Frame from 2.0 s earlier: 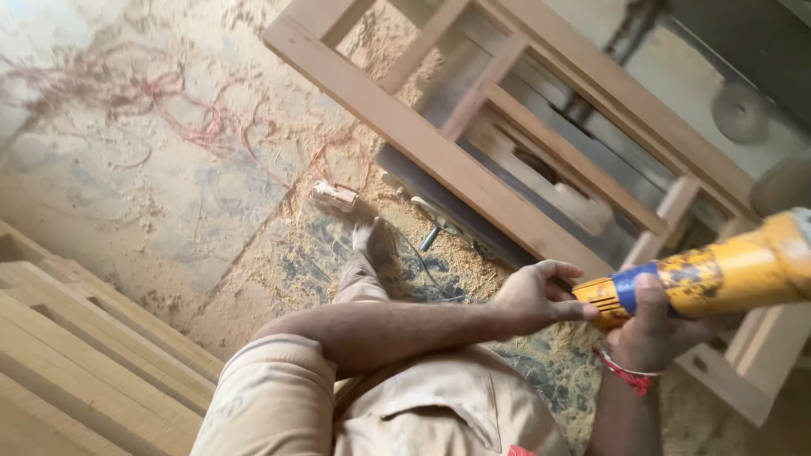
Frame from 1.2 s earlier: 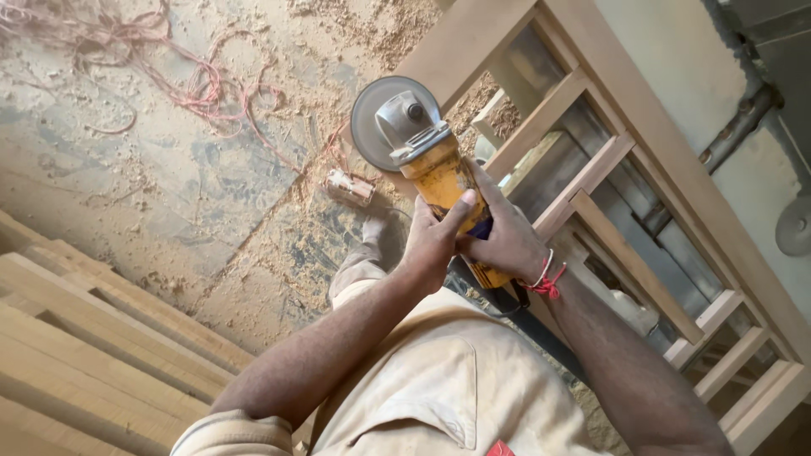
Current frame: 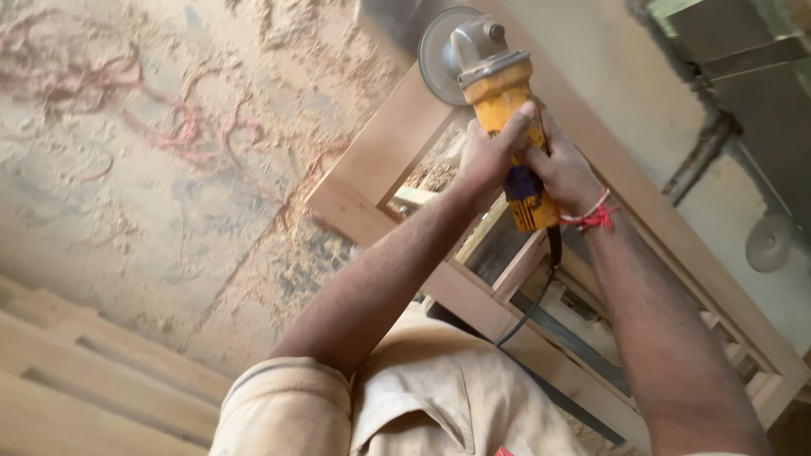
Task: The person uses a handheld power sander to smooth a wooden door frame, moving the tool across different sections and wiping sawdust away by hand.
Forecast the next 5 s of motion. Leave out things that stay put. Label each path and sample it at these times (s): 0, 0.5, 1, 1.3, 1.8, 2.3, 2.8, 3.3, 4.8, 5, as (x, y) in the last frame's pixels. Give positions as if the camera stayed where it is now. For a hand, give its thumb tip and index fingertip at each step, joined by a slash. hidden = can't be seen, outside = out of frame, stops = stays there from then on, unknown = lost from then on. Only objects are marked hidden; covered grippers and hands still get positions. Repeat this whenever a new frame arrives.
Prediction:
yellow handheld power sander: (499, 105) (407, 227) (411, 252) (429, 285) (494, 341) (399, 221) (479, 76) (540, 104) (742, 368) (737, 357)
left hand: (528, 109)/(530, 113) (427, 244)/(423, 225) (433, 273)/(435, 255) (451, 309)/(454, 288) (511, 371)/(507, 346) (422, 236)/(423, 225) (504, 74)/(504, 85) (568, 109)/(563, 120) (778, 392)/(736, 377) (776, 381)/(733, 367)
right hand: (518, 142)/(521, 106) (421, 271)/(433, 205) (430, 298)/(440, 233) (445, 333)/(451, 263) (498, 383)/(515, 321) (422, 270)/(432, 205) (493, 113)/(497, 83) (545, 136)/(548, 110) (737, 393)/(746, 376) (731, 380)/(739, 366)

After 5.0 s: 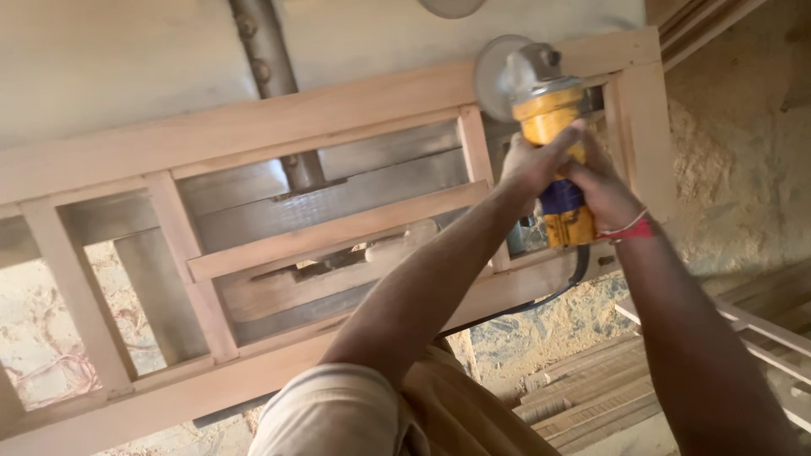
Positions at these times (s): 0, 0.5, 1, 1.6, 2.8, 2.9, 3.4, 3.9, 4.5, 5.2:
yellow handheld power sander: (550, 129) (333, 188) (90, 229) (141, 357) (37, 248) (66, 243) (281, 216) (407, 175) (535, 148) (618, 164)
left hand: (581, 127)/(561, 136) (347, 186)/(360, 183) (90, 223)/(130, 206) (119, 381)/(150, 344) (35, 245)/(75, 227) (69, 241)/(107, 225) (294, 223)/(308, 212) (428, 182)/(422, 178) (563, 151)/(536, 152) (647, 173)/(610, 179)
right hand: (561, 157)/(570, 124) (356, 218)/(354, 170) (116, 251)/(116, 215) (199, 370)/(212, 341) (75, 279)/(68, 232) (103, 278)/(99, 227) (305, 259)/(302, 210) (431, 219)/(429, 172) (557, 185)/(551, 147) (628, 200)/(629, 173)

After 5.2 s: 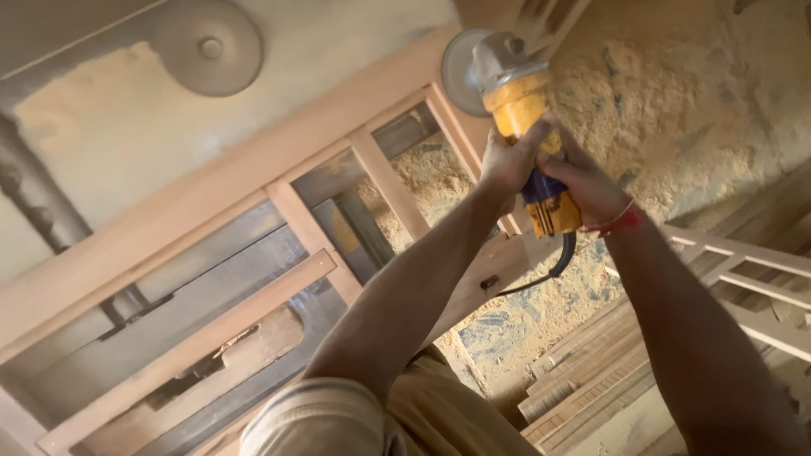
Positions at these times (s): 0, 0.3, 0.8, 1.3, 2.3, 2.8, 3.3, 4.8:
yellow handheld power sander: (521, 115) (550, 197) (499, 107) (369, 150) (541, 255) (505, 331) (526, 311) (346, 416)
left hand: (548, 119)/(524, 131) (578, 211)/(555, 199) (517, 109)/(501, 127) (392, 151)/(391, 151) (563, 267)/(549, 259) (536, 352)/(524, 342) (550, 332)/(530, 325) (367, 435)/(368, 407)
right hand: (542, 155)/(542, 117) (566, 243)/(556, 204) (503, 152)/(507, 110) (396, 208)/(395, 150) (555, 303)/(555, 261) (512, 385)/(519, 342) (540, 361)/(537, 318) outside/(372, 399)

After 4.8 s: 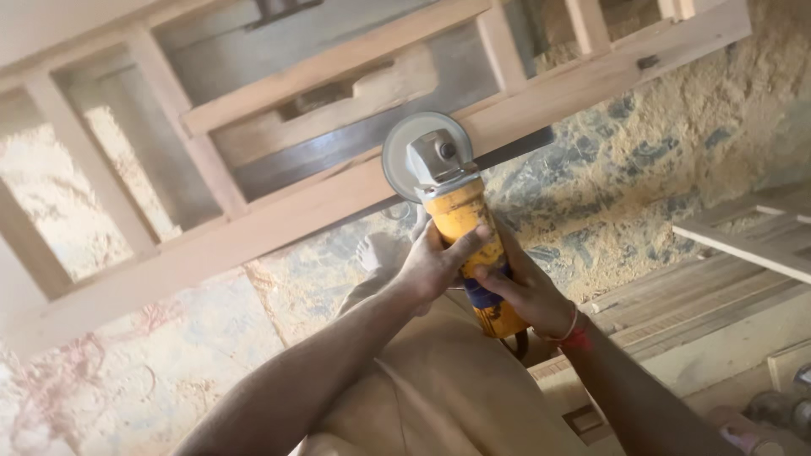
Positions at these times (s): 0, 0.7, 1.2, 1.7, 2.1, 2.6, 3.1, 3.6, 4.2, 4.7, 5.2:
yellow handheld power sander: (459, 215) (419, 210) (714, 127) outside (734, 92) (453, 175) (261, 242) (226, 244) (403, 230) (543, 183) (675, 100)
left hand: (483, 230)/(473, 222) (442, 227)/(443, 214) (777, 135)/(722, 130) outside (788, 101)/(736, 96) (471, 182)/(465, 164) (258, 253)/(268, 231) (224, 256)/(235, 231) (420, 252)/(414, 214) (578, 213)/(544, 176) (732, 119)/(667, 99)
right hand: (480, 269)/(485, 211) (455, 265)/(448, 198) (743, 181)/(732, 130) outside (759, 143)/(752, 101) (486, 219)/(474, 165) (294, 261)/(281, 217) (261, 263)/(246, 223) (432, 272)/(421, 214) (578, 236)/(572, 171) (709, 158)/(701, 95)

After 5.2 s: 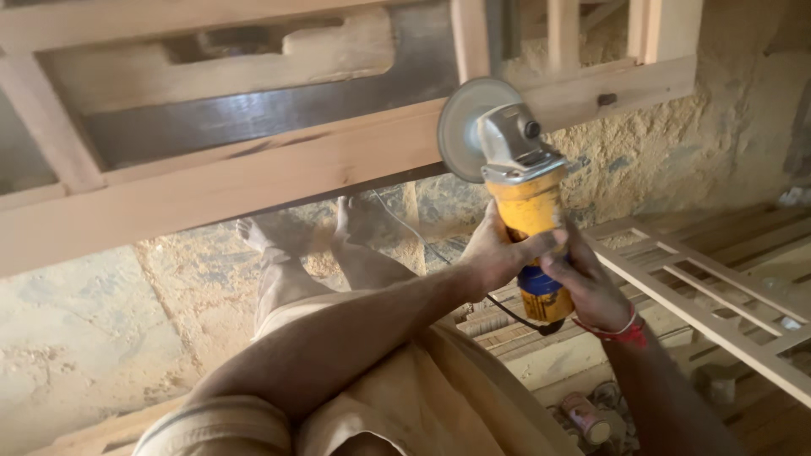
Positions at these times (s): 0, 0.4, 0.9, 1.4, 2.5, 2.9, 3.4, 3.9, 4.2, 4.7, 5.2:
yellow handheld power sander: (528, 206) (620, 154) (541, 189) (278, 257) outside outside (106, 301) (376, 262) (482, 245) (603, 222) (635, 160)
left hand: (564, 236)/(523, 202) (655, 187)/(634, 178) (573, 211)/(527, 192) (289, 280)/(286, 251) (104, 232)/outside (75, 279)/(84, 238) (112, 326)/(135, 279) (394, 299)/(378, 245) (507, 276)/(481, 235) (632, 244)/(583, 227) (665, 175)/(615, 167)
right hand: (545, 260)/(545, 206) (628, 204)/(616, 172) (549, 240)/(553, 201) (317, 304)/(308, 240) outside (21, 224)/(35, 144) (132, 365)/(132, 263) (387, 325)/(403, 251) (488, 303)/(507, 241) (598, 269)/(610, 233) (629, 203)/(638, 174)

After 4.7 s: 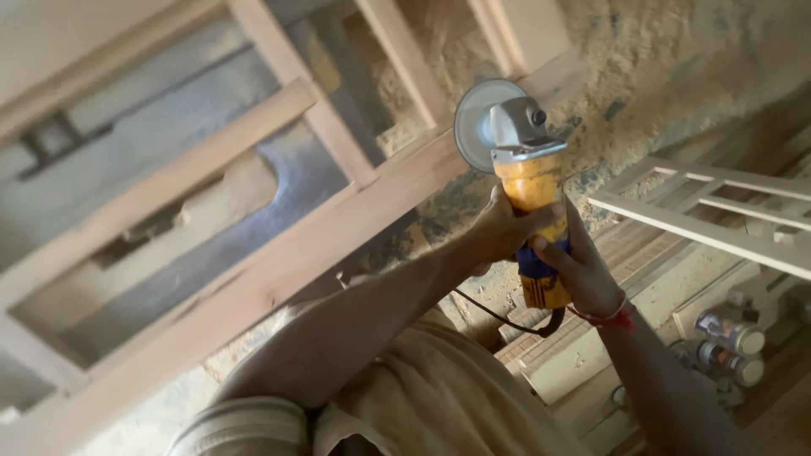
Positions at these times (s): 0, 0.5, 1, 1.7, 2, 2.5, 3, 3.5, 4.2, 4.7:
yellow handheld power sander: (530, 189) (541, 106) outside (567, 159) (511, 222) (508, 87) outside (185, 82) outside outside
left hand: (559, 206)/(522, 195) (571, 113)/(531, 117) outside (597, 176)/(567, 164) (548, 240)/(533, 232) (528, 103)/(494, 104) outside (198, 82)/(219, 80) outside outside
right hand: (540, 242)/(544, 195) (551, 156)/(554, 116) outside (571, 206)/(575, 165) (522, 273)/(533, 230) (515, 145)/(527, 98) outside (222, 142)/(204, 67) outside outside

